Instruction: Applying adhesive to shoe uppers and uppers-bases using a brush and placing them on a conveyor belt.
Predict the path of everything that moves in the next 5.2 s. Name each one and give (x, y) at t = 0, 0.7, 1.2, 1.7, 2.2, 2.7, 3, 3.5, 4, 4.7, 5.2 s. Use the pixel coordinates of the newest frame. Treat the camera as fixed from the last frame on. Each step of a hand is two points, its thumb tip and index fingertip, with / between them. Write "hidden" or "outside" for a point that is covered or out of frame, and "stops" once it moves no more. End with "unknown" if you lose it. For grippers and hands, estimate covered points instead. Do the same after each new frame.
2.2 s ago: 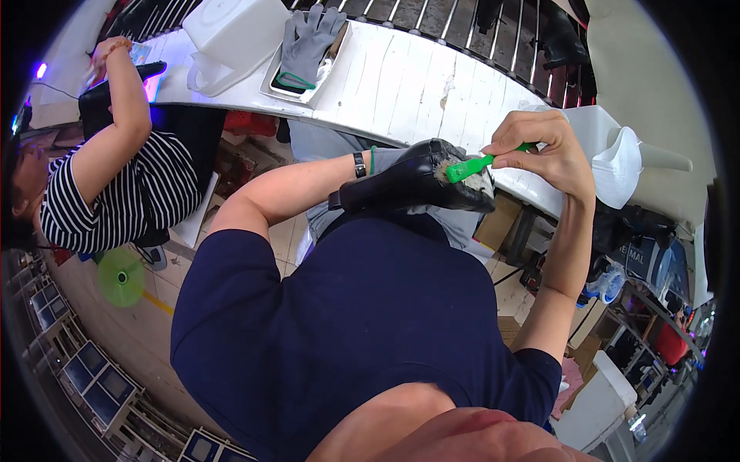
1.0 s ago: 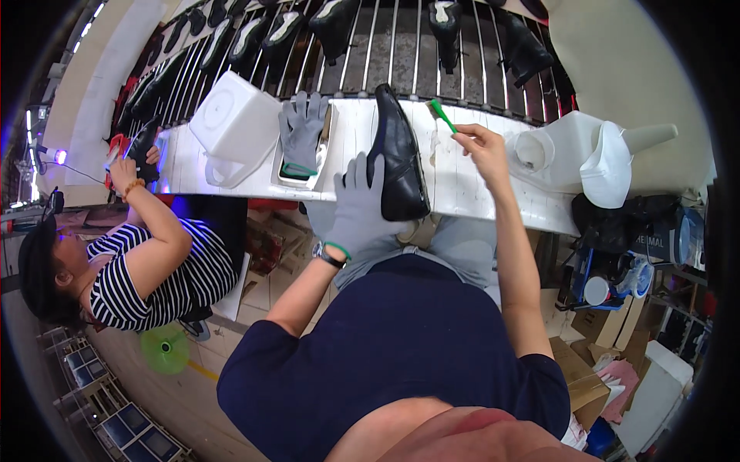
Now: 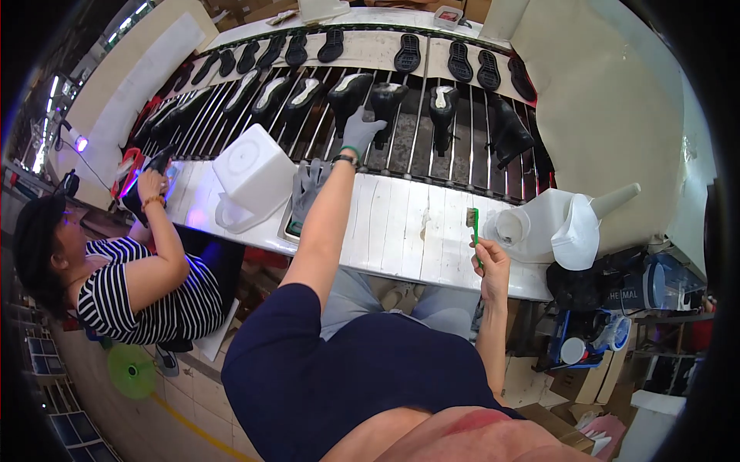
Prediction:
green toothbrush-style glue brush: (475, 234) (478, 245) (478, 245) (478, 245) (478, 245) (478, 245) (478, 245) (478, 245) (478, 245) (514, 246) (509, 240)
black ankle boot upper: (509, 131) (509, 131) (508, 133) (507, 128) (430, 184) (387, 214) (381, 216) (380, 212) (366, 227) (383, 250) (385, 258)
left hand: (386, 124)/(369, 103) (388, 182)/(380, 165) unknown
right hand: (477, 247)/(474, 239) (404, 279)/(395, 274) (511, 132)/(523, 142) (511, 123)/(528, 138) (488, 198)/(493, 172) (407, 238)/(412, 217) (397, 232)/(399, 226) (399, 263)/(404, 262) (480, 282)/(482, 281) (517, 261)/(521, 253) (520, 248)/(522, 250)

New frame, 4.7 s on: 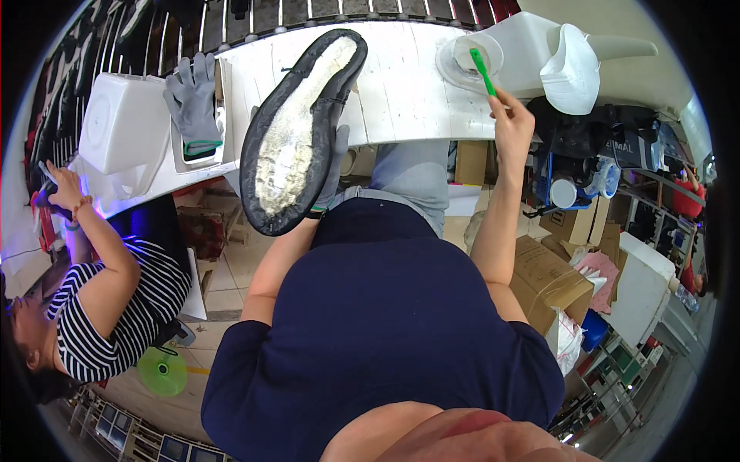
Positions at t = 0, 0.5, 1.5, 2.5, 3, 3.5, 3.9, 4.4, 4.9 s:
green toothbrush-style glue brush: (487, 81) (478, 74) (378, 109) (407, 62) (383, 160) (382, 140) (390, 204) (406, 108) (390, 11)
black ankle boot upper: (301, 129) (306, 140) (352, 137) (359, 136) (357, 139) (361, 135) (361, 144) (364, 104) (363, 60)
left hand: (341, 132)/(315, 99) (352, 132)/(328, 95) (383, 134)/(331, 113) (375, 131)/(346, 116) (381, 132)/(346, 105) (382, 130)/(354, 95) (399, 161)/(374, 88) (383, 150)/(388, 74) (347, 101)/(366, 68)
right hand: (491, 99)/(493, 88) (491, 83)/(493, 85) (410, 122)/(412, 115) (428, 68)/(429, 70) (411, 160)/(412, 148) (416, 141)/(419, 130) (434, 178)/(434, 158) (437, 107)/(436, 88) (429, 11)/outside

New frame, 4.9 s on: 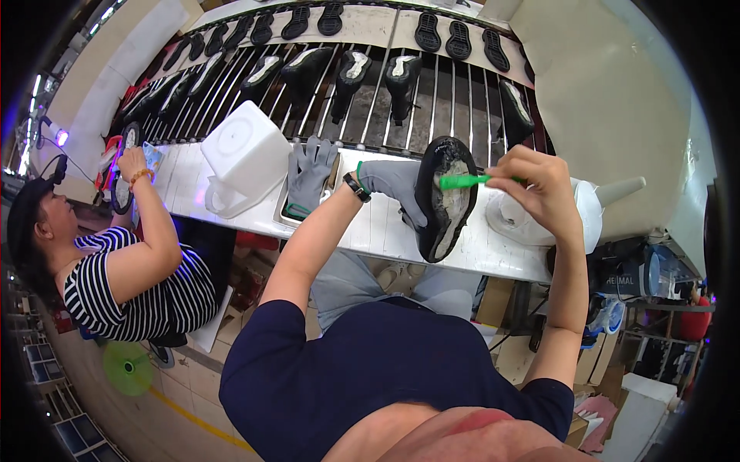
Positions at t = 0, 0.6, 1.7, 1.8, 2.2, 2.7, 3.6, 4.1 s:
green toothbrush-style glue brush: (476, 180) (463, 185) (510, 220) (512, 206) (469, 222) (461, 171) (465, 215) (463, 257)
black ankle boot upper: (445, 199) (437, 190) (414, 227) (422, 227) (421, 224) (423, 224) (417, 229) (410, 221)
left hand: (424, 224)/(442, 204) (419, 213)/(441, 185) (394, 185)/(423, 193) (400, 184)/(424, 193) (401, 181)/(421, 190) (422, 209)/(421, 192) (415, 210)/(419, 197) (401, 192)/(411, 188)
right hand: (492, 179)/(498, 171) (481, 185)/(485, 176) (516, 227)/(506, 225) (516, 212)/(506, 207) (483, 229)/(478, 218) (477, 186)/(472, 175) (485, 219)/(481, 211) (480, 253)/(478, 249)

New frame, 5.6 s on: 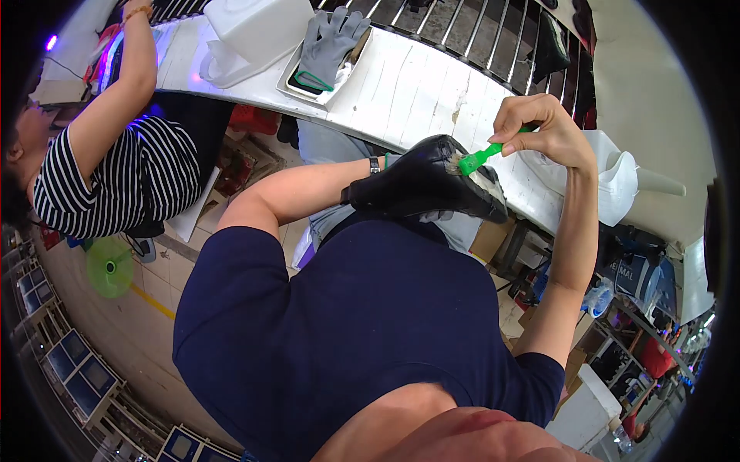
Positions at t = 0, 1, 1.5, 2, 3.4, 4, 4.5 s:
green toothbrush-style glue brush: (490, 151) (498, 144) (504, 187) (508, 129) (533, 120) (535, 142) (533, 151)
black ankle boot upper: (428, 181) (433, 158) (432, 146) (444, 117) (443, 109) (446, 85) (483, 8)
left hand: (453, 197)/(468, 186) (459, 100)/(474, 124) (451, 88)/(461, 109) (448, 73)/(447, 82) (393, 162)/(428, 100) (433, 126)/(430, 68) (479, 46)/(454, 23)
right hand: (503, 156)/(499, 144) (516, 156)/(512, 143) (524, 183)/(520, 170) (522, 152)/(520, 139) (532, 145)/(538, 130) (528, 160)/(532, 150) (526, 166)/(529, 158)

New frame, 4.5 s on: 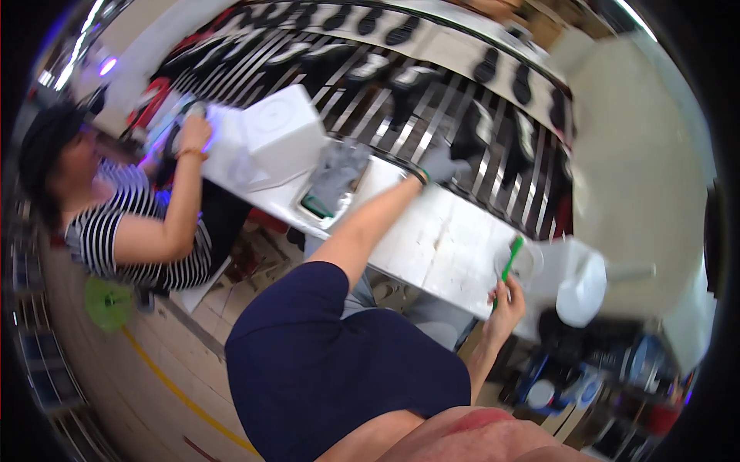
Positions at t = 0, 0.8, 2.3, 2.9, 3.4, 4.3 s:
green toothbrush-style glue brush: (508, 268) (452, 236) (552, 175) (571, 167) (564, 170) (534, 230)
black ankle boot upper: (560, 177) (560, 177) (560, 177) (557, 170) (555, 169) (430, 215)
left hand: (466, 171)/(447, 146) (431, 248)/(434, 223) (446, 223)/(446, 201) (445, 216)/(446, 201) (444, 213)/(446, 201) (441, 236)/(439, 212)
right hand: (500, 283)/(504, 275) (458, 253)/(458, 240) (527, 178)/(530, 179) (553, 171)/(567, 188) (550, 175)/(563, 191) (533, 256)/(537, 237)

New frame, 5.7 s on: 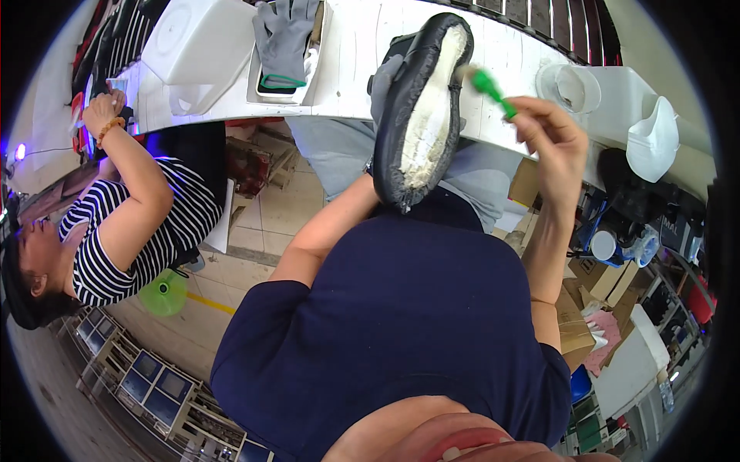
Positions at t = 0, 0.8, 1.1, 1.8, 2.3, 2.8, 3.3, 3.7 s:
green toothbrush-style glue brush: (499, 99) (481, 90) (488, 58) (496, 42) (487, 109) (487, 121) (492, 91) (498, 167)
black ankle boot upper: (421, 111) (427, 117) (427, 113) (433, 113) (430, 112) (426, 112) (430, 116) (441, 134)
left hand: (446, 115)/(412, 73) (439, 112)/(418, 92) stops
right hand: (522, 117)/(517, 103) (492, 110)/(495, 109) (499, 76)/(504, 81) (508, 55)/(513, 62) (497, 123)/(498, 120) (490, 153)/(491, 145) (506, 120)/(507, 115) (506, 175)/(514, 158)

